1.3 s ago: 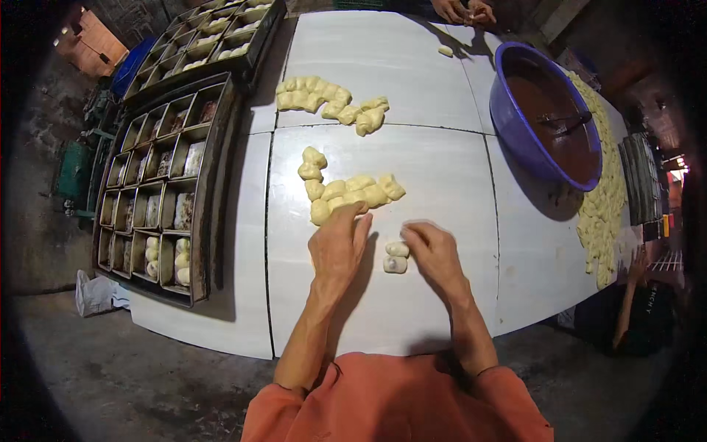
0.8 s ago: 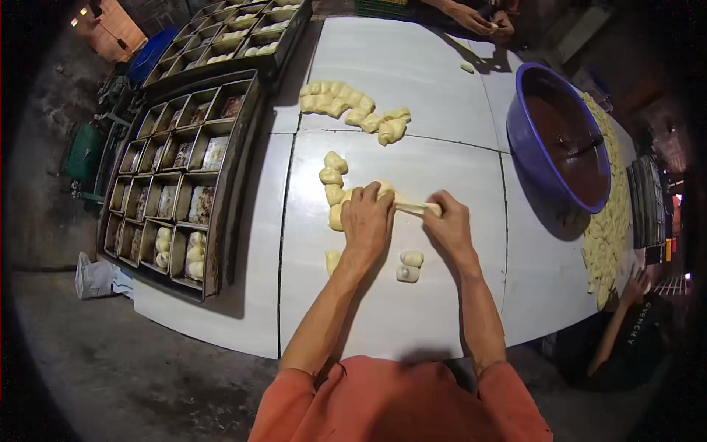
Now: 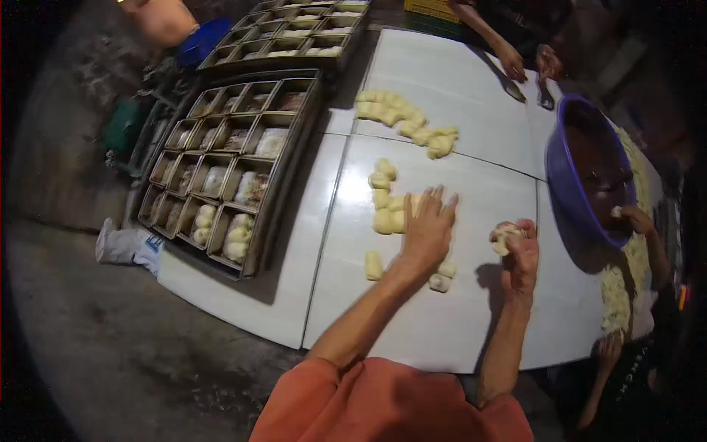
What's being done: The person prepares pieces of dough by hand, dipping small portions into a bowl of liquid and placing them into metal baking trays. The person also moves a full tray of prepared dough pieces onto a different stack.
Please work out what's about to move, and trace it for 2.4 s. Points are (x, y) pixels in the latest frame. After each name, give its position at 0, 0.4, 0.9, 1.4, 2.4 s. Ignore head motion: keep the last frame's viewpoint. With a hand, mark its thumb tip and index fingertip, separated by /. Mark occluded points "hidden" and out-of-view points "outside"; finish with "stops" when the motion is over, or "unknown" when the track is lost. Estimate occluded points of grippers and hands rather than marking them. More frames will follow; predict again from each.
small pale dough piece: (505, 238) (486, 240) (533, 254) (600, 186) (555, 216)
left hand: (454, 224)/(458, 202) (481, 239)/(482, 231) (548, 271)/(538, 218) (491, 258)/(492, 242) (524, 237)/(526, 232)
right hand: (508, 241)/(515, 226) (491, 240)/(490, 227) (554, 248)/(539, 228) (607, 184)/(604, 178) (565, 198)/(559, 194)

